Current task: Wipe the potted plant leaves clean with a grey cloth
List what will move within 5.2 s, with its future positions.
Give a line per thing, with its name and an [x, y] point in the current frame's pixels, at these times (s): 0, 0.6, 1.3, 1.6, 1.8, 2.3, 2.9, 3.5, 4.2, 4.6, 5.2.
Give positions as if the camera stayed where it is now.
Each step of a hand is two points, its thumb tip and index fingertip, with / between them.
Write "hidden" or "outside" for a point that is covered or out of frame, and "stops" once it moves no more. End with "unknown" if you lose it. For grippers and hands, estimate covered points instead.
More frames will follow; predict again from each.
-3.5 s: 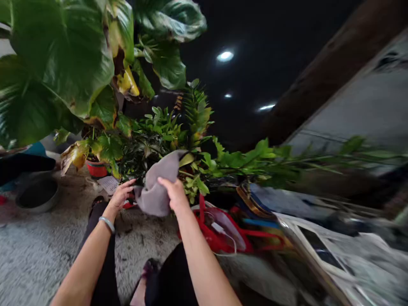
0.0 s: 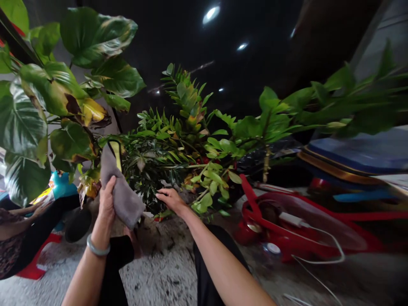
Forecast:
grey cloth: hidden [129, 201] [155, 198] [144, 190] [152, 194] [155, 187] [143, 210] [141, 212] [134, 223] [141, 223] [127, 219]
right hand: [155, 196]/[154, 197] [157, 195]/[155, 195] [160, 196]/[163, 201] [164, 196]/[166, 200] [162, 196]/[163, 199] [163, 195]/[164, 198] [164, 197]/[164, 199] [165, 198]/[165, 199] [164, 200]/[164, 200] [162, 199]/[162, 200] [163, 199]/[160, 198]

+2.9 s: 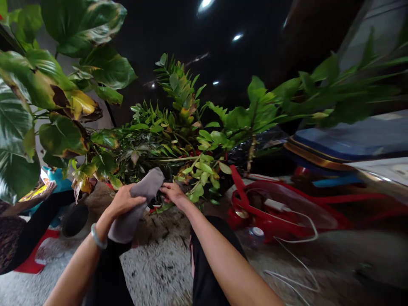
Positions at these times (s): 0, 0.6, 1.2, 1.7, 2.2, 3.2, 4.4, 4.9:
grey cloth: [137, 202] [136, 204] [129, 215] [136, 214] [122, 211] hidden [116, 203] [168, 200]
left hand: [145, 196]/[144, 190] [147, 193]/[146, 182] [133, 216]/[133, 202] [134, 198]/[132, 197] [126, 199]/[123, 196] unknown

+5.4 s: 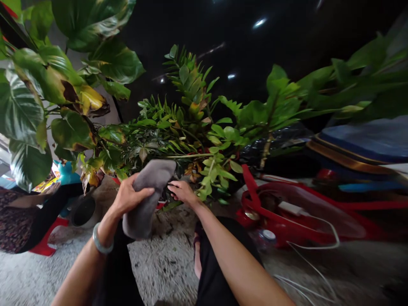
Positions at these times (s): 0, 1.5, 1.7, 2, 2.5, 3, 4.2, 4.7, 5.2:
grey cloth: [148, 195] hidden [146, 190] [148, 190] [153, 182] [150, 168] [135, 183] [169, 162] [160, 221]

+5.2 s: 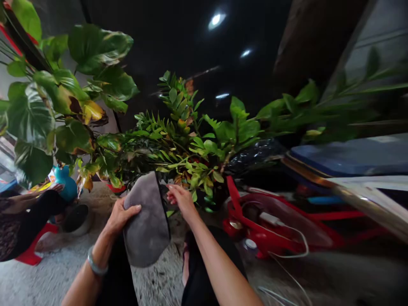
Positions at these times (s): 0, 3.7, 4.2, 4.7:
grey cloth: [146, 219] [126, 214] [125, 204] [126, 199]
left hand: [141, 206]/[141, 204] [130, 192]/[131, 191] unknown
right hand: [166, 187]/[163, 188] [122, 205]/[126, 206] [120, 198]/[124, 197] [122, 197]/[126, 197]

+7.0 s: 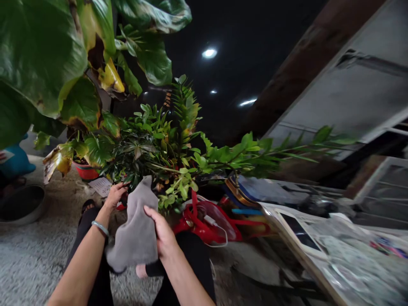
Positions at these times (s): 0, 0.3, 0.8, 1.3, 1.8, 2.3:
grey cloth: [136, 229] [161, 180] [156, 200] [148, 222] [141, 236] [134, 227]
right hand: [147, 202]/[147, 205] [167, 170]/[165, 171] [158, 187]/[156, 185] [146, 209]/[146, 205] [143, 214]/[143, 211] [136, 210]/[134, 210]

